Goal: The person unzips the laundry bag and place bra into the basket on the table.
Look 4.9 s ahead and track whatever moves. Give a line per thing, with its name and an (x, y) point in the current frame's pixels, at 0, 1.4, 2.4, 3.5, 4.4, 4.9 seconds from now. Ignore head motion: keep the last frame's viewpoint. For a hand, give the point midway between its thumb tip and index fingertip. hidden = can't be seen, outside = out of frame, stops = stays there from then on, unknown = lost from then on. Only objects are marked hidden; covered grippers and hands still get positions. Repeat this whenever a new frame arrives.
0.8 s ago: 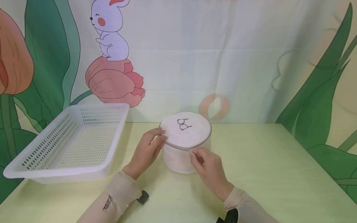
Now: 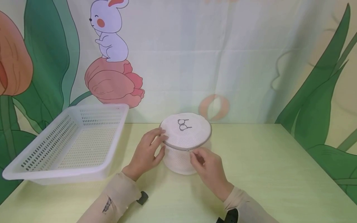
left hand: (166, 140) (180, 148) (179, 148) (176, 147) (173, 145) (172, 144)

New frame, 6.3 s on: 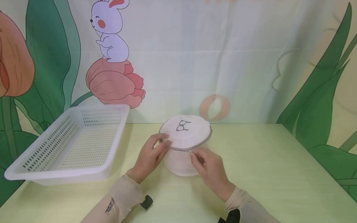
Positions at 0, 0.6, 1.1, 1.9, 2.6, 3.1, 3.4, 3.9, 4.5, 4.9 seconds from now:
left hand: (171, 143) (169, 142) (169, 142) (174, 143) (182, 147) (183, 149) (183, 149) (181, 149) (180, 149) (179, 148)

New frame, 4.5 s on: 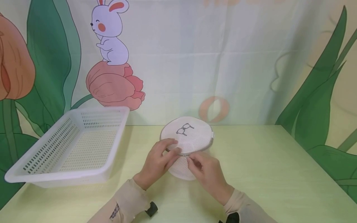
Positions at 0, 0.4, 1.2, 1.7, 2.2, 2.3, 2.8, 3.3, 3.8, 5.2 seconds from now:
right hand: (188, 157) (189, 156) (192, 153) (193, 153) (195, 152) (195, 152) (197, 150) (198, 149) (200, 148) (208, 142)

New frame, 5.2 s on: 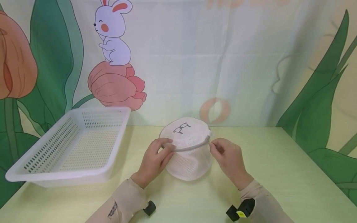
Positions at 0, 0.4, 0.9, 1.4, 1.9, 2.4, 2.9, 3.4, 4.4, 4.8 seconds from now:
left hand: (175, 148) (175, 148) (177, 148) (177, 146) (172, 141) (166, 137) (166, 136) (168, 135) (165, 138) (165, 139)
right hand: (209, 143) (210, 142) (210, 142) (209, 142) (210, 141) (211, 142) (211, 142) (211, 143) (214, 142) (215, 140)

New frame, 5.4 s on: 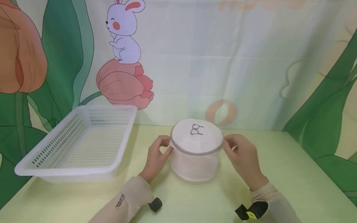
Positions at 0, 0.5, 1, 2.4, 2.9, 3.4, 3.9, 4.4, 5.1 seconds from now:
right hand: (220, 139) (207, 141) (197, 146) (195, 146) (196, 148) (196, 150) (197, 149) (198, 147) (203, 141)

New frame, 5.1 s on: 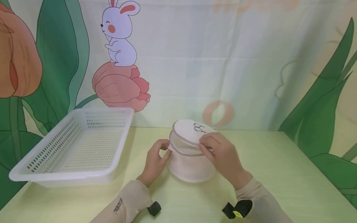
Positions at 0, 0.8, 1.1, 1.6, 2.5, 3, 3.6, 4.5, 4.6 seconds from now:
right hand: (199, 141) (215, 129) (222, 128) (232, 128) (242, 135) (248, 141) (248, 149) (247, 155) (247, 155)

